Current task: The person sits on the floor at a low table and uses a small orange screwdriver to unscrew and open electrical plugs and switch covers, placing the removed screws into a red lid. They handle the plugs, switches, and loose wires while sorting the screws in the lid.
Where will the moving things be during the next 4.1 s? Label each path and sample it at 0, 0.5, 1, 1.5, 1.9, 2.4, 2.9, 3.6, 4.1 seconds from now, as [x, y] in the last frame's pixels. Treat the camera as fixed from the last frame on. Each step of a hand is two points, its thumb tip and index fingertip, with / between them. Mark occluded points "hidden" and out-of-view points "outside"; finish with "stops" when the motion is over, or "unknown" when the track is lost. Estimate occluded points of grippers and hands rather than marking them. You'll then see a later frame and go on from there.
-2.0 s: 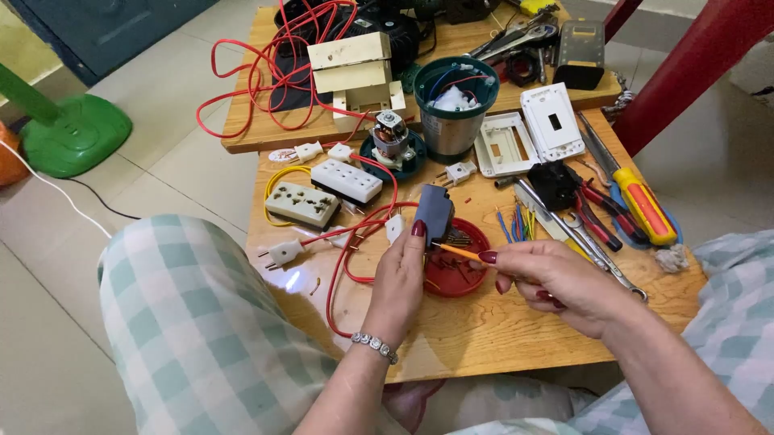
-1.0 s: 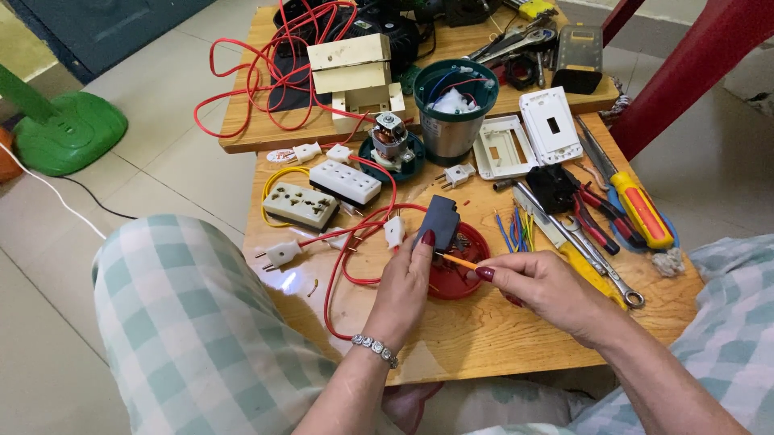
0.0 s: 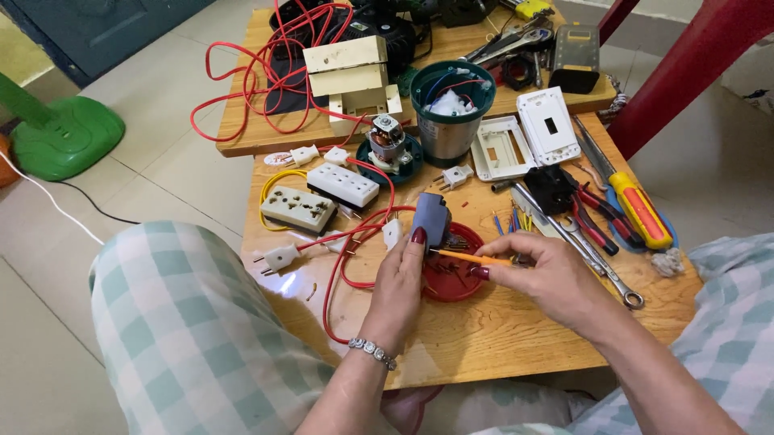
left hand: [423, 227]/[425, 226] [428, 234]/[438, 235] stops
right hand: [490, 279]/[485, 259] [492, 272]/[491, 276] [500, 271]/[495, 297] [506, 269]/[493, 274] [503, 263]/[507, 294] [505, 267]/[493, 271] [500, 280]/[491, 266] [509, 272]/[493, 276] [501, 274]/[495, 266]

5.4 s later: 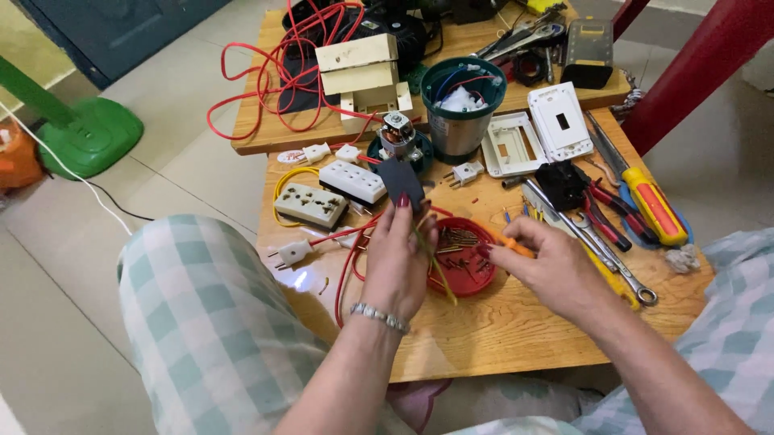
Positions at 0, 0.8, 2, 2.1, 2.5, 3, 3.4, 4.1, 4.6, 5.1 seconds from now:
black circuit breaker switch: [400, 182] [390, 190] [407, 189] [409, 189] [422, 192] [431, 197] [436, 200] [442, 202] stops
small orange screwdriver: [510, 243] [464, 261] [536, 220] [513, 233] [473, 236] [477, 238] stops
short yellow-green wire: [423, 242] [426, 246] [526, 279] [526, 279] hidden hidden hidden hidden hidden hidden
left hand: [404, 198]/[408, 196] [403, 203]/[395, 200] [393, 208]/[405, 204] [393, 206]/[403, 208] [406, 211]/[414, 213] [414, 211]/[427, 208] [423, 221]/[424, 202] stops
right hand: [495, 256]/[498, 247] [455, 273]/[455, 259] [527, 238]/[534, 213] [514, 251]/[501, 222] [486, 253]/[476, 233] [491, 256]/[482, 236] [497, 253]/[486, 240] [486, 268]/[493, 255] [501, 261]/[502, 255] [508, 262]/[502, 265]

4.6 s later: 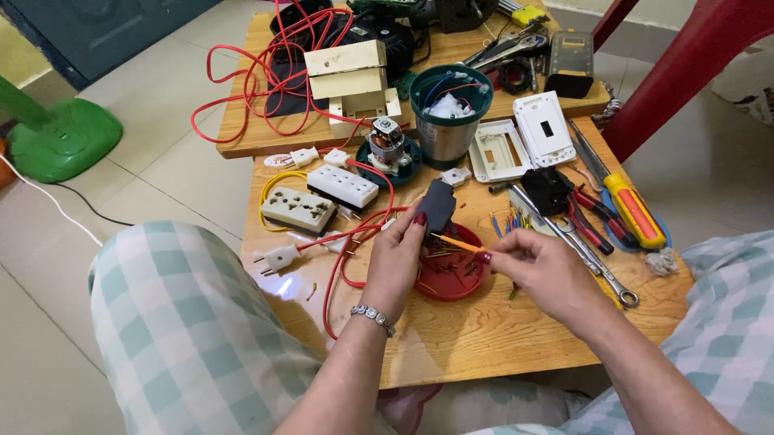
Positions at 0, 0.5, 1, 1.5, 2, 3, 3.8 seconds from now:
right hand: [493, 265]/[494, 259] [500, 266]/[494, 269] [499, 253]/[494, 277] [484, 265]/[489, 253] [486, 270]/[499, 254] [495, 253]/[487, 269] [487, 262]/[480, 259]

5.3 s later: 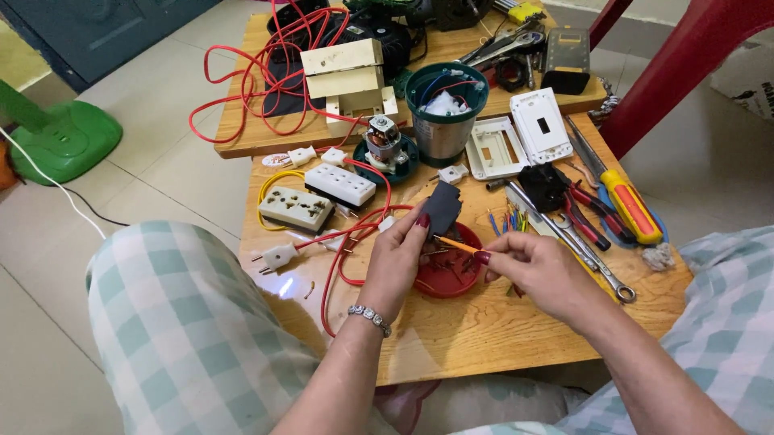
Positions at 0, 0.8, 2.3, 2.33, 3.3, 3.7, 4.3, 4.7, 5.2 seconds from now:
black circuit breaker switch: [440, 208] [439, 209] [423, 204] [423, 204] [440, 208] stops
short yellow wire: hidden hidden [415, 285] [415, 285] [417, 274] stops
left hand: [425, 226]/[426, 203] [423, 224]/[425, 202] [401, 210]/[411, 216] [403, 210]/[412, 217] [422, 224]/[431, 213] [424, 226]/[427, 217] [422, 222]/[426, 213] [425, 225]/[426, 212] [427, 226]/[426, 211]
right hand: [491, 263]/[484, 262] [489, 255]/[481, 278] [489, 254]/[483, 271] [489, 254]/[482, 270] [487, 260]/[482, 279] [488, 259]/[480, 282] [480, 253]/[490, 294] stops

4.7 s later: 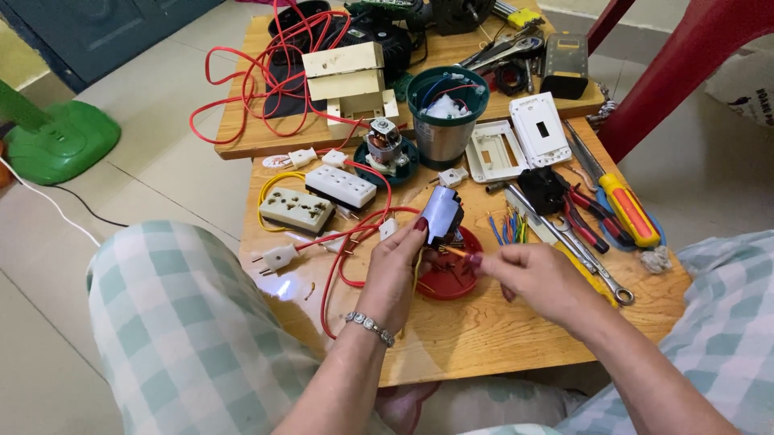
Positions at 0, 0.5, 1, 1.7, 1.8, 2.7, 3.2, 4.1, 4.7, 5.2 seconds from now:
black circuit breaker switch: [441, 215] [444, 215] [447, 217] [442, 216] [442, 216] [430, 208] [437, 214] [440, 217] [412, 200] [396, 192]
small orange screwdriver: [463, 254] [470, 258] [475, 257] [486, 254] [485, 255] [478, 249] [481, 253] [466, 256] [473, 258] [460, 271]
short yellow wire: [416, 273] [416, 274] [419, 274] [415, 276] [415, 275] [413, 278] [413, 276] [415, 273] [420, 274] [444, 280]
left hand: [425, 228]/[427, 216] [427, 230]/[427, 215] [429, 233]/[430, 217] [425, 229]/[426, 217] [425, 228]/[427, 216] [415, 226]/[419, 214] [424, 227]/[422, 215] [425, 231]/[425, 216] [398, 218]/[407, 217] [380, 211]/[393, 219]
right hand: [482, 263]/[488, 289] [485, 266]/[487, 293] [498, 265]/[495, 287] [496, 273]/[495, 263] [492, 273]/[493, 264] [488, 259]/[484, 250] [492, 269]/[491, 265] [485, 273]/[489, 290] [472, 279]/[471, 286] [450, 295]/[451, 302]

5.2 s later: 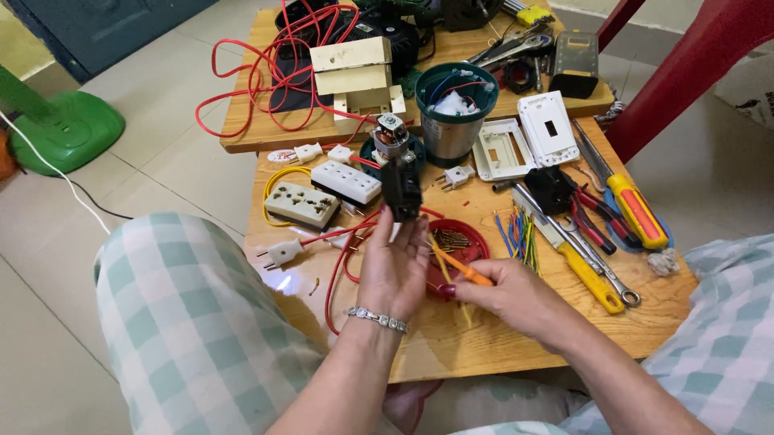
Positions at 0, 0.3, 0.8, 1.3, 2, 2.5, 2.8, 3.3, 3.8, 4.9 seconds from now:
black circuit breaker switch: [402, 188] [400, 192] [411, 200] [422, 205] [423, 204] [425, 206] [429, 205] [436, 212] stops
small orange screwdriver: [464, 269] [526, 235] [500, 239] [480, 245] [480, 244] [480, 244] [480, 244] [483, 249] [478, 254] [472, 248]
short yellow wire: [449, 278] [528, 249] hidden hidden hidden hidden hidden hidden hidden hidden
left hand: [385, 208]/[398, 215] [387, 206]/[392, 206] [392, 209]/[401, 216] [403, 212]/[412, 220] [406, 212]/[416, 219] [404, 209]/[416, 218] [408, 211]/[418, 217] [423, 217]/[427, 211] [419, 217]/[422, 207] [422, 220]/[419, 204]
right hand: [454, 293]/[455, 300] [517, 257]/[527, 263] [498, 252]/[492, 230] [490, 256]/[482, 244] [491, 253]/[483, 241] [490, 257]/[481, 243] [491, 256]/[484, 242] [493, 257]/[487, 248] [483, 272]/[493, 255] [504, 260]/[497, 266]

